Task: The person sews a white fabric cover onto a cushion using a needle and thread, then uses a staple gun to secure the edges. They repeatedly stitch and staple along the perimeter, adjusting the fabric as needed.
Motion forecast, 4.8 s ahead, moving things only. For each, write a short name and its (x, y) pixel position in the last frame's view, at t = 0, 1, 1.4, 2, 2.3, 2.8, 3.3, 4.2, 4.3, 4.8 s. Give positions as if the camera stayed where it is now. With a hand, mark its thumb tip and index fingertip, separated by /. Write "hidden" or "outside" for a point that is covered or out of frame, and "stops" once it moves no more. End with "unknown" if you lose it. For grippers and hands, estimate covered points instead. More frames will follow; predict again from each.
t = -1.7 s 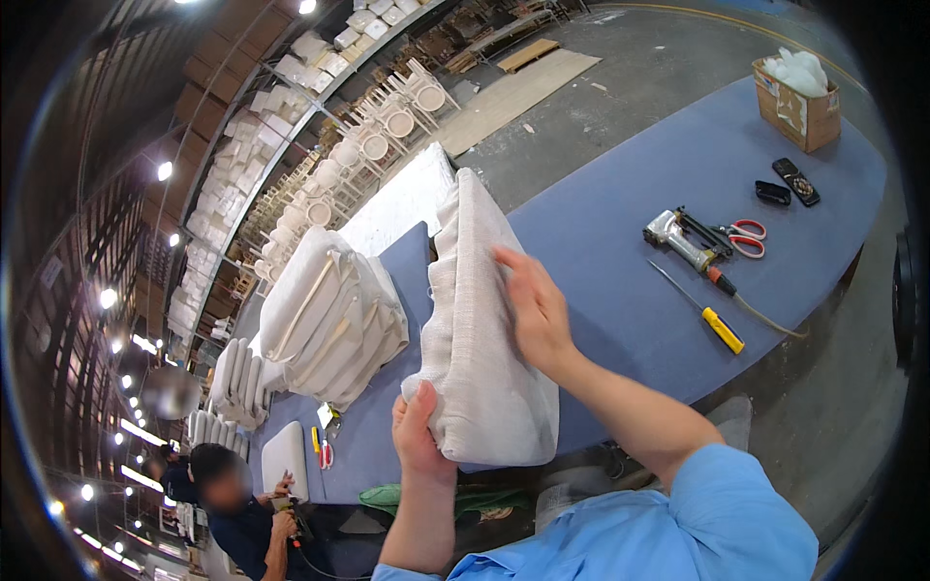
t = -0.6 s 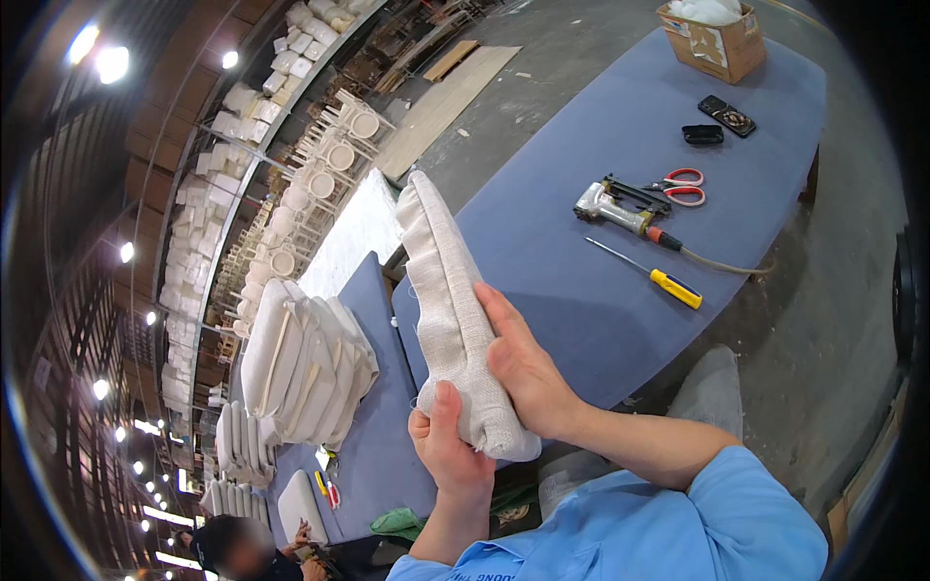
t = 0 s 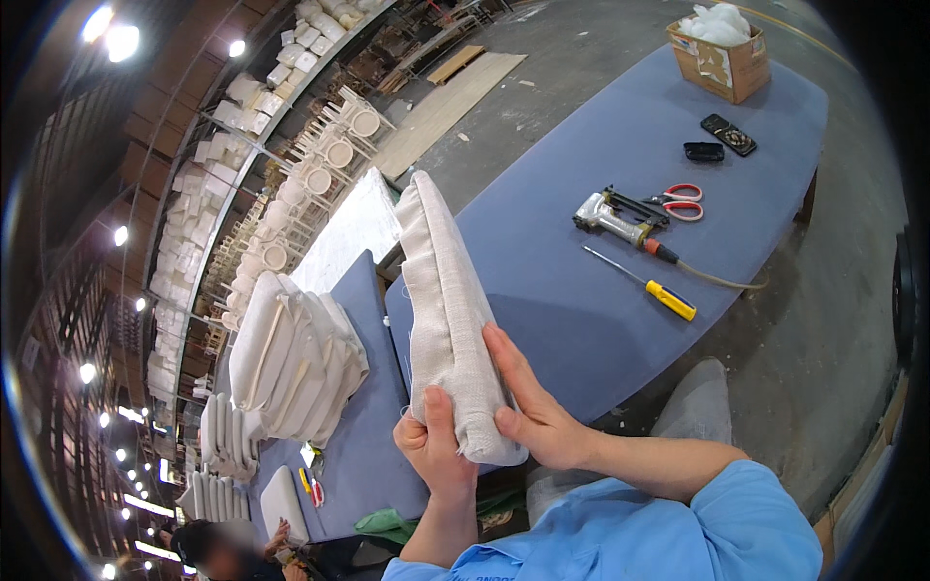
white fabric-covered seat cushion: (455, 320) (439, 324) (421, 332) (416, 330) (414, 329) (460, 311) (480, 321) (409, 339) (414, 333) (515, 336)
left hand: (424, 393)/(454, 377) (388, 380)/(436, 357) (451, 415)/(449, 378) (428, 419)/(433, 390) (430, 430)/(427, 394) (551, 435)/(485, 382) (493, 453)/(464, 410) (404, 411)/(405, 377) (411, 423)/(410, 382) (498, 442)/(485, 400)
right hand: (489, 413)/(489, 324) (467, 369)/(443, 320) (452, 384)/(424, 337) (459, 424)/(425, 339) (464, 426)/(428, 341) (500, 353)/(484, 301) (499, 324)/(504, 275) (441, 332)/(426, 293) (445, 329)/(438, 288) (535, 307)/(561, 255)

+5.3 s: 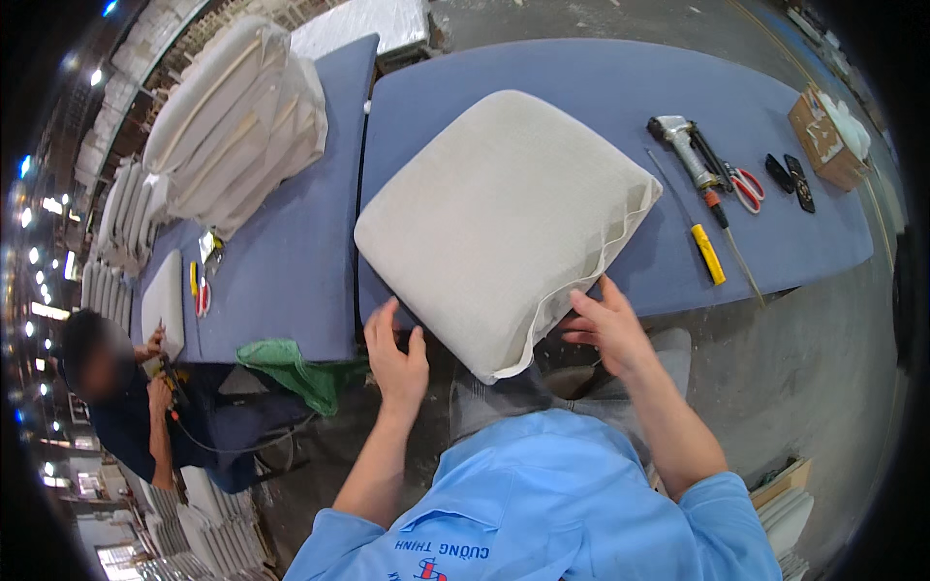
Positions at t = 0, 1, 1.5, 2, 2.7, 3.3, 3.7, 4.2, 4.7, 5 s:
white fabric-covered seat cushion: (501, 225) (490, 233) (501, 228) (505, 222) (505, 131) (489, 103) (484, 151) (476, 162) (473, 176) (487, 182)
left hand: (416, 333)/(398, 304) (492, 372)/(484, 339) (489, 376)/(464, 333) (483, 371)/(462, 330) (437, 227)/(388, 175) (429, 210)/(391, 174) (432, 271)/(401, 241) (444, 288)/(412, 257) (460, 313)/(431, 278) (434, 285)/(397, 246)
right hand: (563, 300)/(576, 275) (504, 354)/(503, 349) (484, 344)/(487, 339) (475, 340)/(479, 334) (534, 219)/(558, 153) (469, 184)/(479, 149) (471, 254)/(481, 228) (480, 268)/(488, 245) (500, 286)/(504, 268) (563, 272)/(558, 263)

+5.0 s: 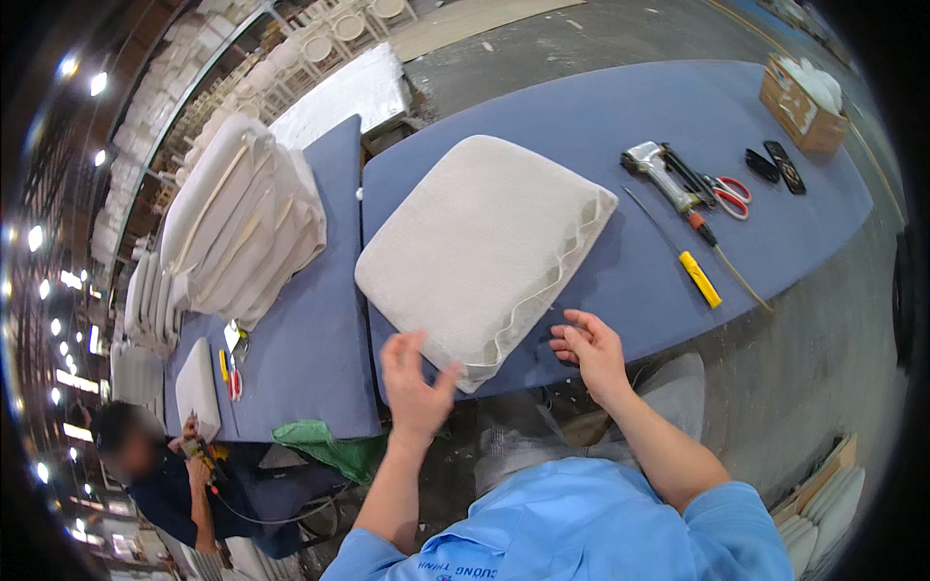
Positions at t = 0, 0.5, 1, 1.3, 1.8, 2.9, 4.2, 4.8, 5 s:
white fabric-covered seat cushion: (480, 254) (489, 249) (534, 248) (549, 242) (581, 235) (596, 262) (488, 183) (494, 168) (500, 172)
left hand: (445, 358)/(406, 327) (427, 309)/(380, 307) (540, 340)/(509, 343) (526, 317)/(518, 319) (559, 312)/(554, 296) (571, 346)/(573, 344) (404, 241)/(431, 215) (409, 269)/(437, 247) (442, 268)/(478, 254)
right hand: (564, 327)/(559, 318) (552, 278)/(556, 285) (580, 330)/(570, 339) (542, 344)/(520, 340) (600, 233)/(550, 207) (601, 371)/(571, 346) (517, 219)/(512, 153) (493, 293)/(474, 191) (501, 261)/(471, 162)

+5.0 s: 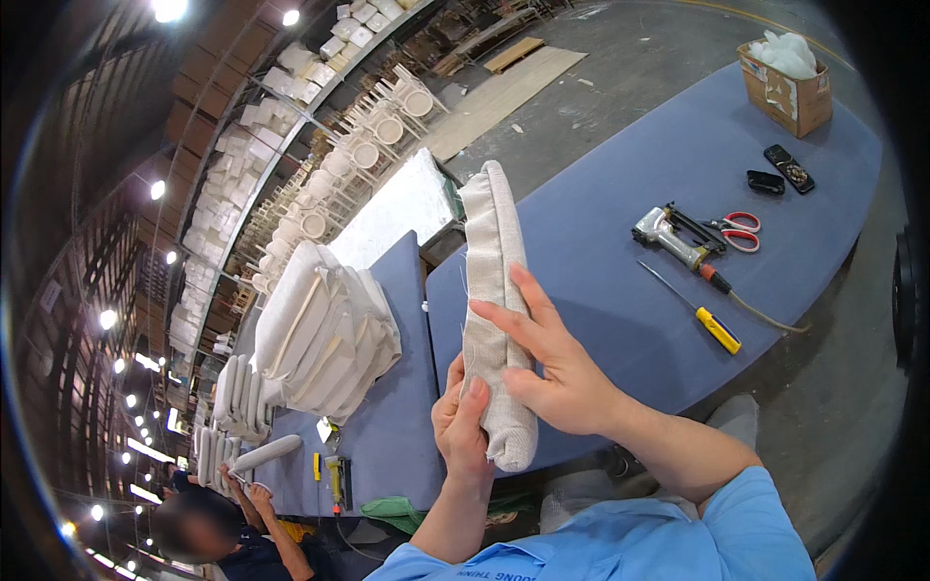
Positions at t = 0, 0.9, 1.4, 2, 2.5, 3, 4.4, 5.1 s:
white fabric-covered seat cushion: (496, 312) (468, 315) (482, 309) (608, 337) (571, 346) (582, 342) (566, 350) (564, 351)
silver pneumatic staple gun: (673, 238) (673, 238) (673, 238) (673, 238) (673, 238) (675, 234) (685, 425) (678, 420)
left hand: (472, 379)/(499, 365) (440, 364)/(462, 362) (477, 361)/(499, 353) (641, 417)/(622, 435) (614, 408)/(601, 423) (616, 414)/(603, 431) (634, 425)/(619, 441) (636, 424)/(624, 437)
right hand: (506, 372)/(476, 308) (487, 364)/(459, 339) (521, 358)/(493, 331) (680, 389)/(654, 368) (626, 386)/(617, 395) (670, 254)/(672, 246) (698, 444)/(667, 407) (686, 437)/(658, 403)

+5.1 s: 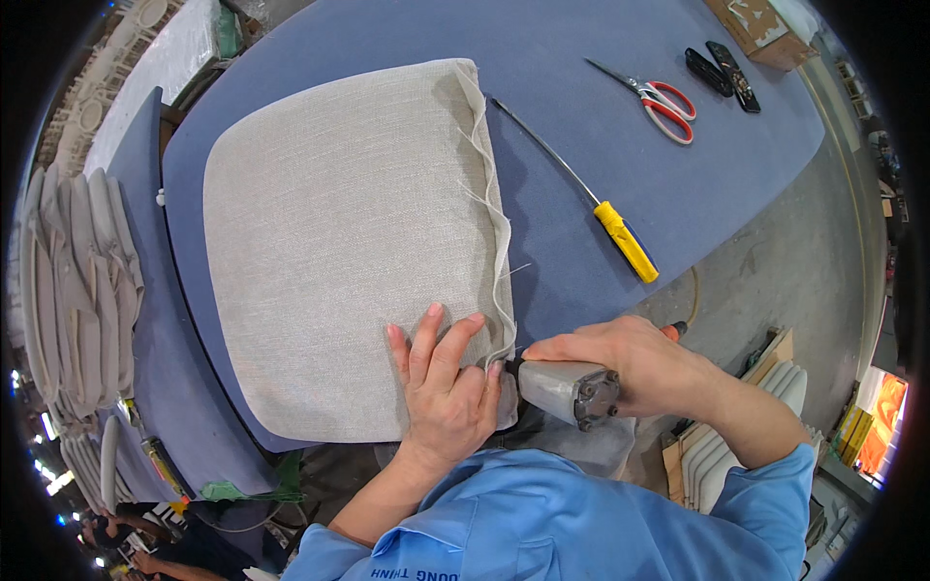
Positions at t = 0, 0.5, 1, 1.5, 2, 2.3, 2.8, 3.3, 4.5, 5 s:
silver pneumatic staple gun: (570, 388) (567, 384) (592, 387) (600, 380) (589, 390) (583, 386) (572, 391) (559, 390) (579, 395) (570, 396)
left hand: (493, 369)/(476, 389) (487, 362)/(471, 386) (476, 364)/(461, 392) (488, 379)/(467, 402) (482, 368)/(461, 398) (480, 367)/(462, 397) (488, 367)/(470, 397) (493, 365)/(479, 391) (481, 380)/(463, 408) (484, 371)/(465, 401)
right hand: (576, 403)/(534, 357) (583, 395)/(535, 351) (598, 400)/(554, 353) (600, 397)/(566, 346) (589, 404)/(552, 356) (587, 402)/(542, 355) (592, 401)/(534, 358) (577, 404)/(527, 359) (593, 410)/(538, 362) (581, 411)/(533, 364)

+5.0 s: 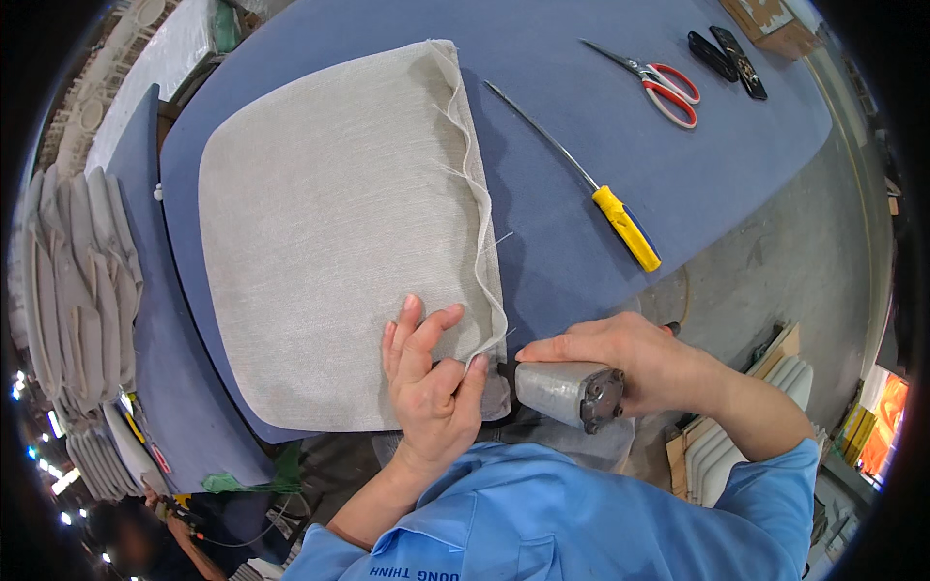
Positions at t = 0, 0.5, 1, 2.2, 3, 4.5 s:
white fabric-covered seat cushion: (349, 240) (351, 243) (357, 246) (345, 241) (385, 242) (170, 296)
silver pneumatic staple gun: (567, 391) (586, 401) (629, 413) (558, 392) (674, 390) (536, 332)
left hand: (479, 363)/(459, 393) (475, 356)/(455, 383) (474, 369)/(451, 389) (483, 362)/(467, 390) (455, 370)/(444, 346) (230, 475)/(196, 392)
right hand: (579, 406)/(528, 357) (580, 397)/(540, 352) (611, 407)/(572, 363) (570, 396)/(522, 361) (614, 408)/(625, 349) (187, 409)/(238, 193)

